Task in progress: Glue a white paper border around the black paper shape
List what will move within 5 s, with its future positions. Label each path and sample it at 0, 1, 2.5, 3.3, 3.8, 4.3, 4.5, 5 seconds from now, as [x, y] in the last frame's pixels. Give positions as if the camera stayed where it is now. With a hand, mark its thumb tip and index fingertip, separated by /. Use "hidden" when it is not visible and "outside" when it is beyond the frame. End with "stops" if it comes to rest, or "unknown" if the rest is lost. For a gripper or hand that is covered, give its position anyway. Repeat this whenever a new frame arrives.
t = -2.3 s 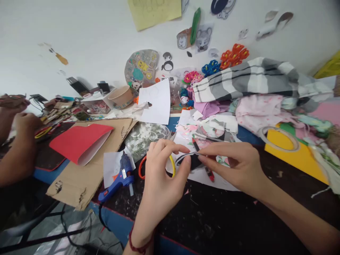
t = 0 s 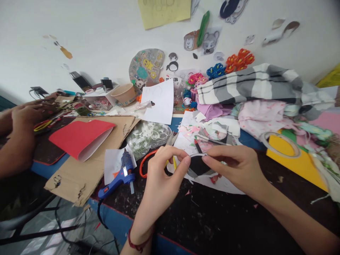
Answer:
left hand: [189, 157]/[189, 163] [191, 164]/[191, 166] [195, 170]/[190, 174] [193, 167]/[192, 168] [198, 159]/[198, 160] [198, 157]/[199, 162] [197, 156]/[198, 161] [199, 158]/[199, 162]
right hand: [203, 160]/[203, 165] [207, 158]/[204, 165] [206, 155]/[204, 162] [204, 160]/[202, 162] [204, 160]/[203, 173] [202, 165]/[204, 174] [202, 165]/[206, 175] [202, 165]/[205, 177]

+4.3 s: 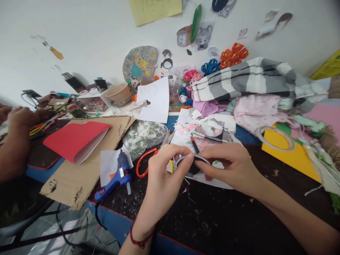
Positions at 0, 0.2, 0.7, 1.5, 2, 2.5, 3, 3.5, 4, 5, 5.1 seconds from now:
black paper shape with white border strip: [193, 167] [193, 167] [194, 168] [195, 170] [198, 172] [197, 172] [198, 161] [207, 133] [212, 133] [208, 140] [208, 141]
left hand: [192, 155]/[194, 160] [191, 154]/[193, 159] [193, 156]/[194, 160] [195, 158]/[198, 160] [197, 161]/[200, 161] [196, 158]/[197, 160] [200, 145]/[198, 150] [206, 114]/[206, 125] [205, 131]/[203, 135] [205, 129]/[206, 133] [206, 130]/[207, 134]
right hand: [196, 163]/[199, 171] [197, 163]/[201, 173] [196, 163]/[200, 174] [197, 164]/[207, 180] [199, 166]/[207, 180] [199, 165]/[207, 179] [200, 156]/[203, 163] [215, 133]/[211, 132] [214, 128]/[212, 125] [216, 132]/[216, 137] [215, 134]/[214, 138]

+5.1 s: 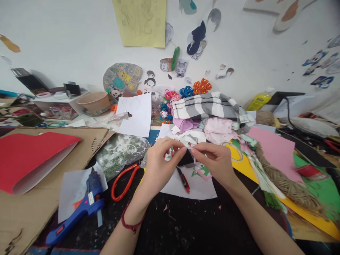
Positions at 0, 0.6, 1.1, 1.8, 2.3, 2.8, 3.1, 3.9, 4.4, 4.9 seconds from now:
black paper shape with white border strip: [186, 157] [184, 158] [180, 158] [177, 157] [177, 156] [177, 156] [178, 156] [183, 149] [187, 143] [185, 146]
left hand: [185, 148]/[186, 152] [184, 149]/[184, 152] [185, 149]/[186, 153] [186, 151]/[187, 152] [186, 151]/[186, 153] [186, 150]/[187, 152] [186, 151]/[188, 151] [182, 150]/[191, 147] [183, 151]/[193, 149] [166, 148]/[176, 139]
right hand: [192, 151]/[191, 154] [189, 154]/[190, 158] [189, 154]/[190, 161] [188, 155]/[188, 162] [187, 156]/[188, 163] [189, 156]/[191, 164] [189, 155]/[191, 162] [193, 151]/[192, 157] [196, 148]/[195, 153] [197, 148]/[196, 154]

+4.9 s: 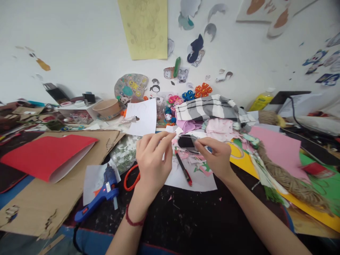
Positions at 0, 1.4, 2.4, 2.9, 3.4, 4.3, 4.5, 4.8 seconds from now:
black paper shape with white border strip: [186, 142] [189, 143] [185, 144] [185, 145] [177, 158] [174, 162] stops
blue hot glue gun: [107, 193] [107, 193] [106, 193] [105, 191] [152, 205] [161, 201] stops
left hand: [169, 142]/[177, 135] [183, 159]/[197, 143] [91, 212]/[92, 195] [97, 206]/[96, 191] [148, 206]/[146, 198] [155, 204]/[157, 195] [155, 200]/[157, 195] [155, 199]/[154, 196]
right hand: [196, 143]/[196, 148] [198, 146]/[197, 149] [195, 145]/[195, 150] [193, 146]/[195, 151] [187, 158]/[186, 161] [185, 162]/[182, 163] stops

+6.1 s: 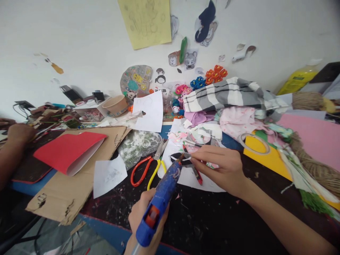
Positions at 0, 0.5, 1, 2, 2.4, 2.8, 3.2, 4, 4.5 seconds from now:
blue hot glue gun: [160, 200] [158, 199] [156, 198] [153, 196] [150, 197] [155, 200] [157, 201] [168, 205] [169, 205]
left hand: [158, 195]/[156, 196] [159, 193]/[155, 196] [156, 194]/[154, 194] [156, 192]/[153, 193] [155, 195]/[150, 192] [154, 195]/[152, 194] [156, 195]/[155, 195] [161, 203]/[163, 195] [160, 202]/[161, 198]

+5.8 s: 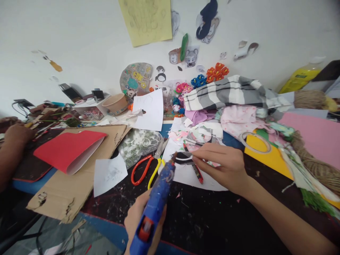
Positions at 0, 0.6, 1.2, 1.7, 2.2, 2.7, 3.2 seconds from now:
black paper shape with white border strip: [183, 158] [191, 143] [189, 144] [187, 148] [185, 156] [184, 158] [183, 159]
blue hot glue gun: [149, 197] [105, 178] [120, 180] [118, 183] [117, 187] stops
right hand: [195, 158]/[192, 160] [201, 142]/[200, 147] [199, 143]/[198, 145] [197, 146]/[197, 151] [196, 153]/[196, 159] [197, 156]/[193, 160] [196, 156]/[195, 163]

